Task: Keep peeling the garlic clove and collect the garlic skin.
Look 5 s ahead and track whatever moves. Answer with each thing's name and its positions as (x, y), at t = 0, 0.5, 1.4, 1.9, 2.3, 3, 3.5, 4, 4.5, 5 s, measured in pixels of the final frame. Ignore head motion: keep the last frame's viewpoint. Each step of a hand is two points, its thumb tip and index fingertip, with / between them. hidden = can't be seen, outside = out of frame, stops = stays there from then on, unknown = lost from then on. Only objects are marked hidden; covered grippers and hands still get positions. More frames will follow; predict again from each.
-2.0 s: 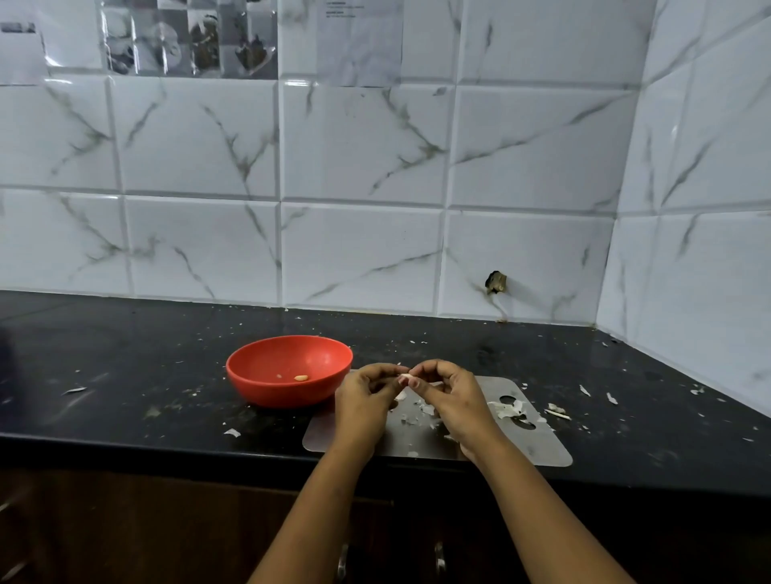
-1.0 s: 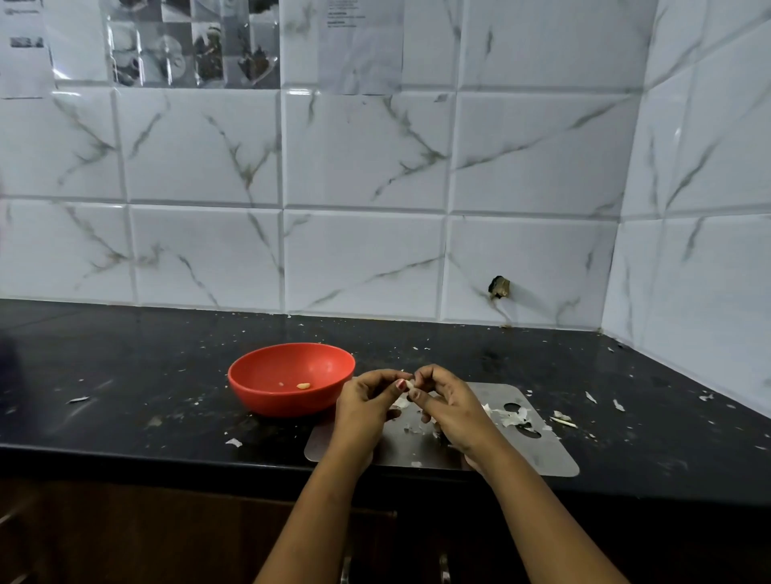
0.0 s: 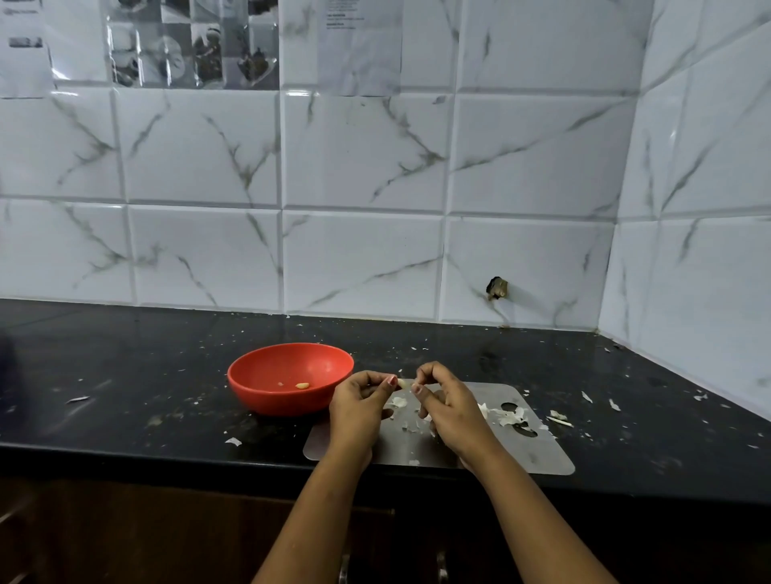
small garlic clove: (398, 384) (397, 385) (403, 395) (400, 392) (395, 389) (315, 342) (301, 385) (297, 387) stops
left hand: (393, 378)/(394, 381) (390, 379)/(392, 384) (399, 384)/(400, 390) (394, 388)/(400, 386) (389, 381)/(388, 379) (314, 345)/(316, 336) (305, 380)/(295, 368) (341, 351)/(341, 347) (413, 408)/(398, 392) (423, 415)/(427, 416)
right hand: (412, 382)/(413, 386) (413, 389)/(409, 389) (409, 396)/(405, 400) (427, 391)/(422, 407) (421, 389)/(412, 390) (409, 394)/(397, 393) (411, 398)/(400, 397) (434, 384)/(424, 385) (488, 390)/(474, 384) (451, 410)/(437, 404)

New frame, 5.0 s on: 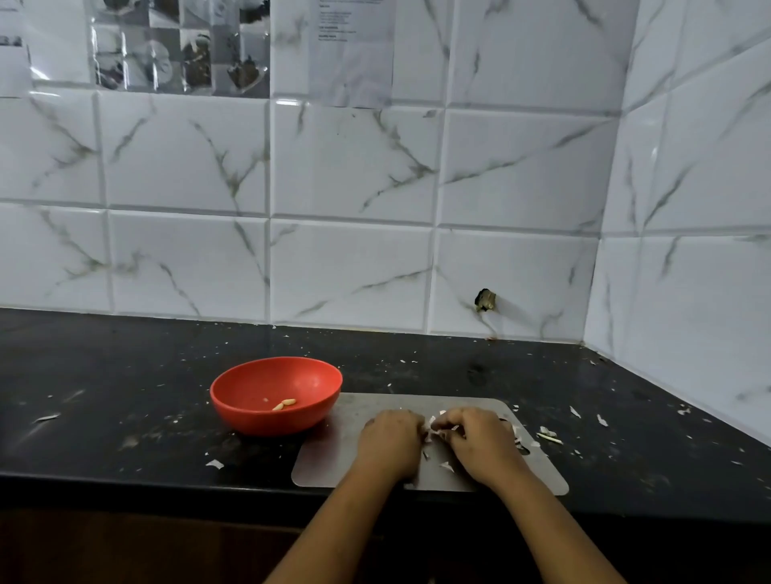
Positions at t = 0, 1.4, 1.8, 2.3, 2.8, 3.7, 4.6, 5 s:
small garlic clove: hidden (409, 415) (392, 406) (398, 408) (408, 412) (421, 419) (432, 413) (424, 413)
left hand: (414, 432)/(418, 433) (404, 415)/(409, 413) (384, 401)/(393, 402) (393, 403)/(400, 403) (405, 413)/(411, 404) (417, 418)/(416, 431) (414, 417)/(419, 416) (418, 418)/(425, 423)
right hand: (442, 428)/(427, 421) (430, 405)/(413, 403) (387, 474)/(395, 459) (409, 440)/(411, 444) (427, 419)/(415, 414) (420, 423)/(416, 413) (430, 415)/(425, 410) (427, 415)/(421, 407)

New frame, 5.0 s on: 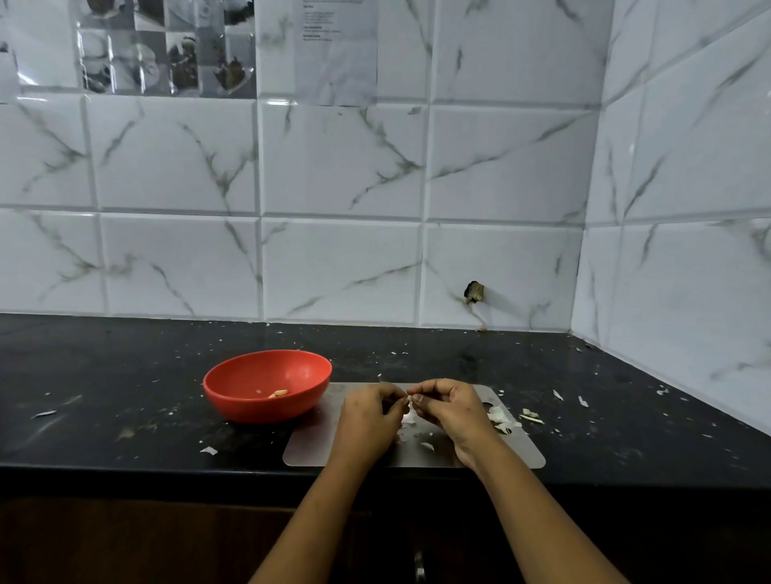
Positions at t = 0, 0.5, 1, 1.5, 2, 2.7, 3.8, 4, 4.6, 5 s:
left hand: (404, 402)/(411, 407) (400, 403)/(408, 405) (396, 399)/(406, 401) (395, 397)/(405, 396) (393, 397)/(400, 397) (400, 391)/(397, 400) (395, 404)/(401, 395) (394, 404)/(401, 395) (393, 398)/(401, 390) (403, 400)/(405, 390)

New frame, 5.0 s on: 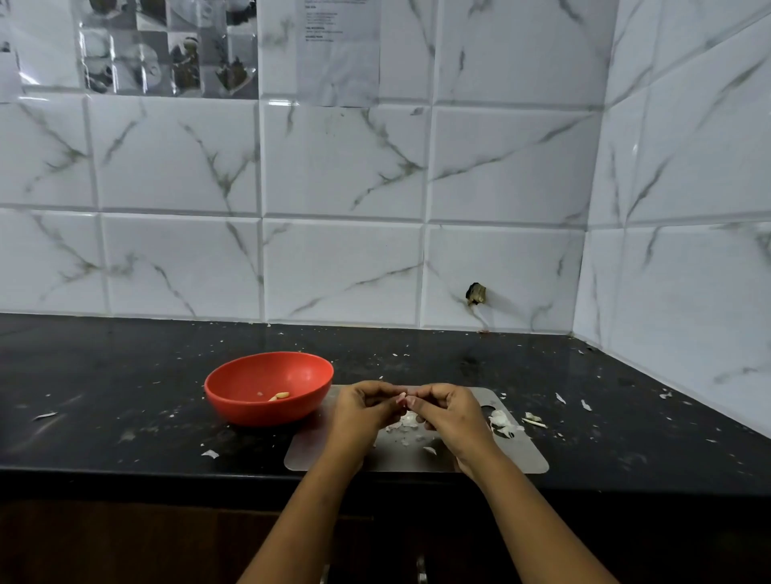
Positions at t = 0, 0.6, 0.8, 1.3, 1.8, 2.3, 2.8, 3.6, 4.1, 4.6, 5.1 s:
right hand: (405, 399)/(402, 395) (409, 402)/(405, 407) (410, 406)/(404, 413) (408, 403)/(403, 408) (409, 402)/(405, 407) (407, 400)/(405, 407) (405, 398)/(404, 403) (405, 402)/(399, 408) (409, 400)/(404, 404) (402, 403)/(399, 393) (408, 398)/(401, 398)

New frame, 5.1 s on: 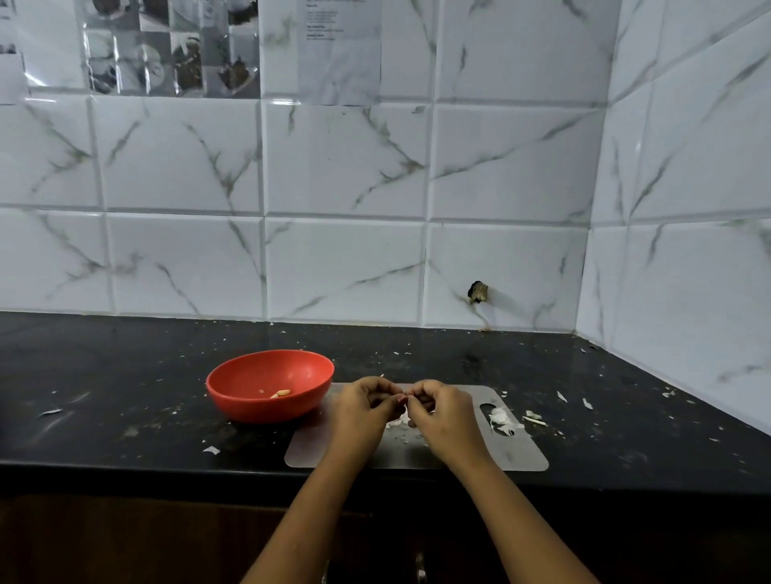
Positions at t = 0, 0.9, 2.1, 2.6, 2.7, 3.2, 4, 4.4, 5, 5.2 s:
small garlic clove: (406, 396) (401, 397) (401, 397) (403, 397) (404, 396) (403, 393) (389, 390) (393, 395) (400, 396) (399, 395)
left hand: (402, 400)/(403, 396) (394, 400)/(398, 394) (397, 398)/(396, 395) (398, 401)/(404, 395) (401, 402)/(408, 396) (405, 398)/(413, 391) (386, 390)/(390, 390) (392, 398)/(393, 391) stops
right hand: (407, 396)/(400, 395) (415, 391)/(406, 393) (407, 398)/(404, 398) (409, 398)/(407, 403) (408, 398)/(406, 403) (407, 393)/(401, 400) (418, 386)/(410, 401) (402, 405)/(410, 408) (401, 399)/(402, 395) (399, 402)/(402, 399)

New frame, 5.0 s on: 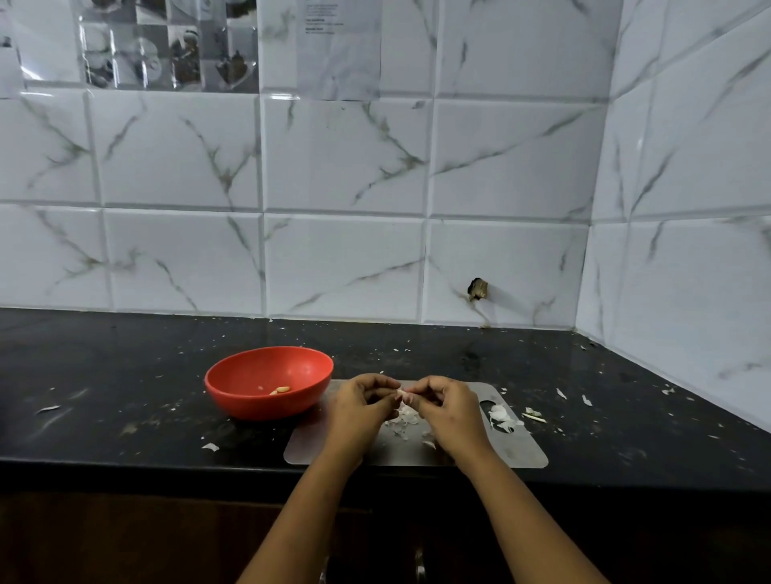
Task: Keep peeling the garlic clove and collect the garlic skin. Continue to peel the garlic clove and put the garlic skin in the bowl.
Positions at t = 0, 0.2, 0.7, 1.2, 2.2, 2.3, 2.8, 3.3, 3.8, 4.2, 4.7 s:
small garlic clove: (400, 393) (399, 392) (398, 393) (401, 392) (408, 393) (407, 394) (358, 359) (280, 383) hidden hidden hidden
left hand: (398, 398)/(398, 389) (396, 398)/(398, 389) (390, 403)/(396, 394) (389, 400)/(395, 390) (406, 393)/(410, 390) (403, 398)/(407, 393) (358, 361)/(361, 357) (286, 383)/(286, 377) (296, 350)/(313, 348) (397, 406)/(414, 403) (395, 409)/(407, 400)
right hand: (401, 396)/(402, 392) (399, 399)/(402, 396) (397, 395)/(398, 395) (405, 390)/(401, 390) (412, 391)/(410, 390) (411, 391)/(407, 391) (392, 415)/(385, 414) (405, 409)/(391, 410) (437, 391)/(415, 387) (459, 396)/(449, 385) (435, 393)/(422, 392)

